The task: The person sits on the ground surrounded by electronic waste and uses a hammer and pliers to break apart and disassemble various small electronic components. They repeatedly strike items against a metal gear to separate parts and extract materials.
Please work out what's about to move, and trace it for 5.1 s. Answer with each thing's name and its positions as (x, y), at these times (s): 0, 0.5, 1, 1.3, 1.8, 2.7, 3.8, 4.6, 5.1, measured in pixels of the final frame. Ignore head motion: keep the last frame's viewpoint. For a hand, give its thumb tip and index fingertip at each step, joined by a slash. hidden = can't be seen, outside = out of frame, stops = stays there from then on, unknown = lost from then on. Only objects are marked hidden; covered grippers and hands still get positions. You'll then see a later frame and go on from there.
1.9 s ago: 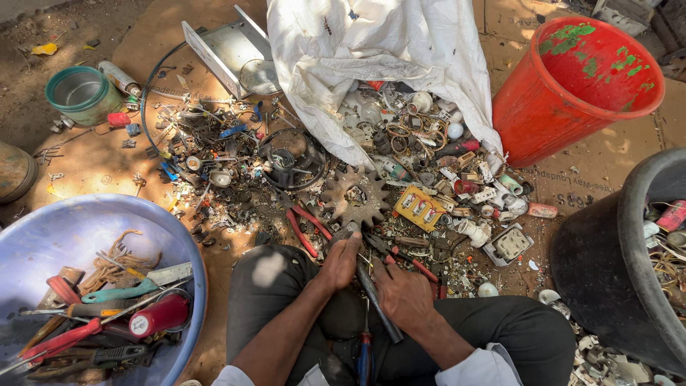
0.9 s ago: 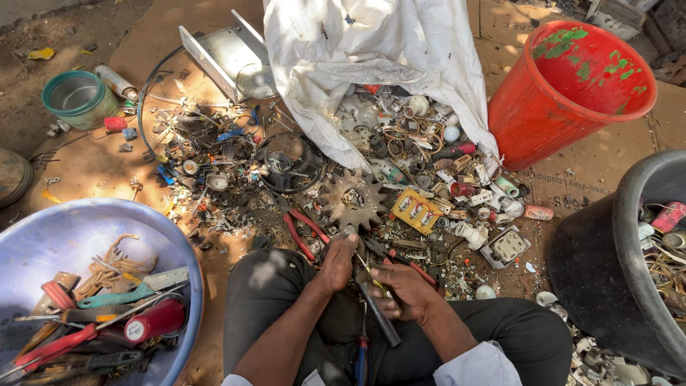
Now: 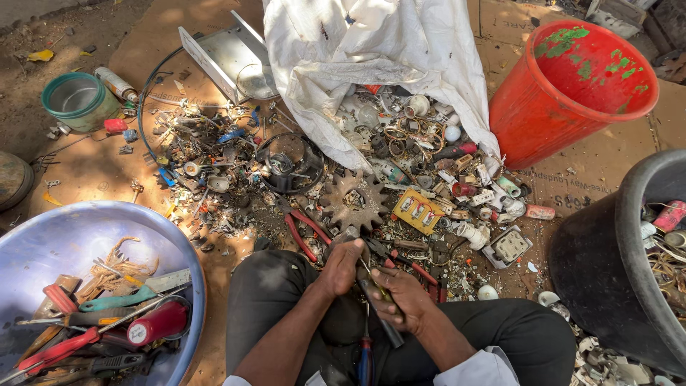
yellow-handled screwdriver: (379, 287) (386, 286) (372, 272) (381, 283) (376, 279) (374, 264) (370, 285) (379, 273) (377, 271)
left hand: (358, 238)/(365, 261) (354, 234)/(365, 255) (360, 239)/(361, 262) (357, 236)/(361, 260) (356, 240)/(359, 261) (359, 239)/(356, 256) (352, 232)/(361, 255) (352, 233)/(358, 246) (355, 235)/(363, 250)

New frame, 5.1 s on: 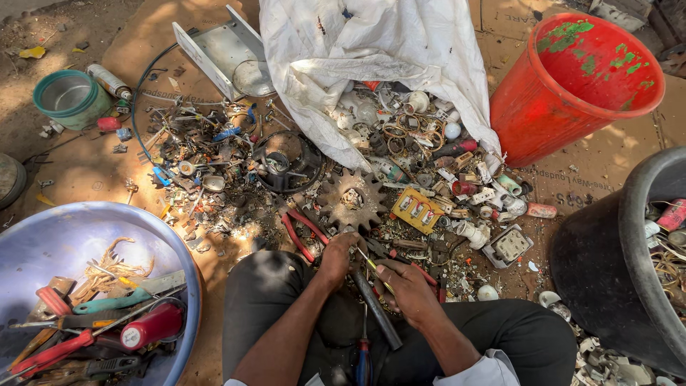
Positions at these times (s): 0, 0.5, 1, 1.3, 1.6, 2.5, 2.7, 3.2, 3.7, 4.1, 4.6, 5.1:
right hand: (381, 269)/(370, 267) (380, 270)/(371, 271) (375, 278)/(377, 265) (379, 276)/(373, 284) (376, 277)/(383, 267) (375, 274)/(382, 270) (380, 273)/(379, 278) (378, 275)/(384, 273) (375, 278)/(377, 280) (377, 273)/(381, 273) (376, 275)/(386, 265) (387, 267)/(395, 257)

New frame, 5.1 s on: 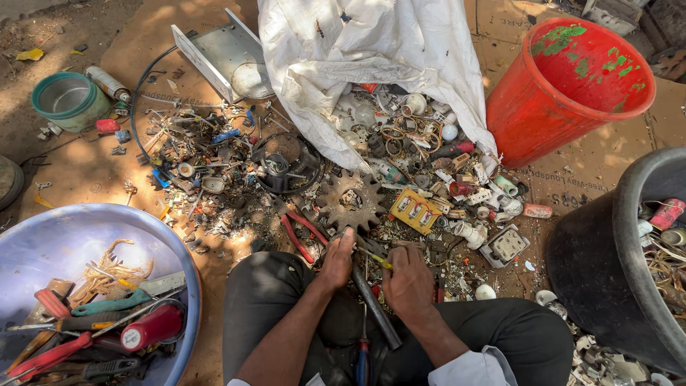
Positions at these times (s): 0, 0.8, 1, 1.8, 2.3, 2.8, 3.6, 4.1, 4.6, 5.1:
yellow-handled screwdriver: (381, 261) (373, 265) (375, 264) (386, 267) (411, 270) (407, 274) (401, 281) (374, 271) stops
small white electrical component: (355, 248) (361, 255) (359, 253) (361, 253) (366, 262) (353, 269) (337, 266) (351, 269) stops
left hand: (348, 230)/(361, 250) (353, 238)/(369, 247) (351, 230)/(374, 251) (367, 245)/(370, 261) (353, 247)/(369, 267) (351, 250)/(370, 250) (334, 245)/(350, 253) (348, 247)/(361, 252) (348, 245)/(370, 249) (353, 249)/(371, 248)
right hand: (385, 267)/(394, 257) (367, 263)/(370, 254) (369, 263)/(373, 256) (376, 266)/(378, 261) (389, 272)/(387, 268) outside (379, 280)/(376, 272) (357, 270)/(360, 260) stops

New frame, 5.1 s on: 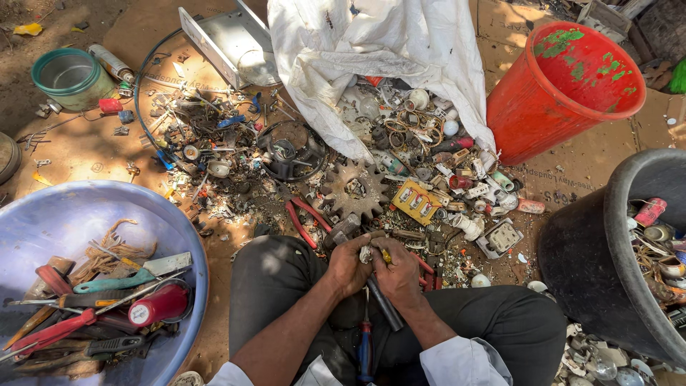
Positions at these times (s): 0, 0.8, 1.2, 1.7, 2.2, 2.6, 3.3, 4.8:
yellow-handled screwdriver: (385, 255) (396, 246) (378, 259) (378, 258) (382, 262) (382, 265) (378, 263) (394, 282)
left hand: (366, 234)/(383, 234) (360, 228)/(373, 238) (365, 228)/(370, 242) (364, 228)/(369, 241) (365, 228)/(370, 241) (363, 227)/(369, 242) (362, 227)/(369, 251) (364, 232)/(370, 251)
right hand: (374, 251)/(377, 242) (381, 257)/(387, 244) (383, 266)/(374, 261) (384, 262)/(372, 262) (385, 261)/(374, 260) (384, 262)/(374, 262) (385, 269)/(379, 266) (397, 270)/(386, 276)

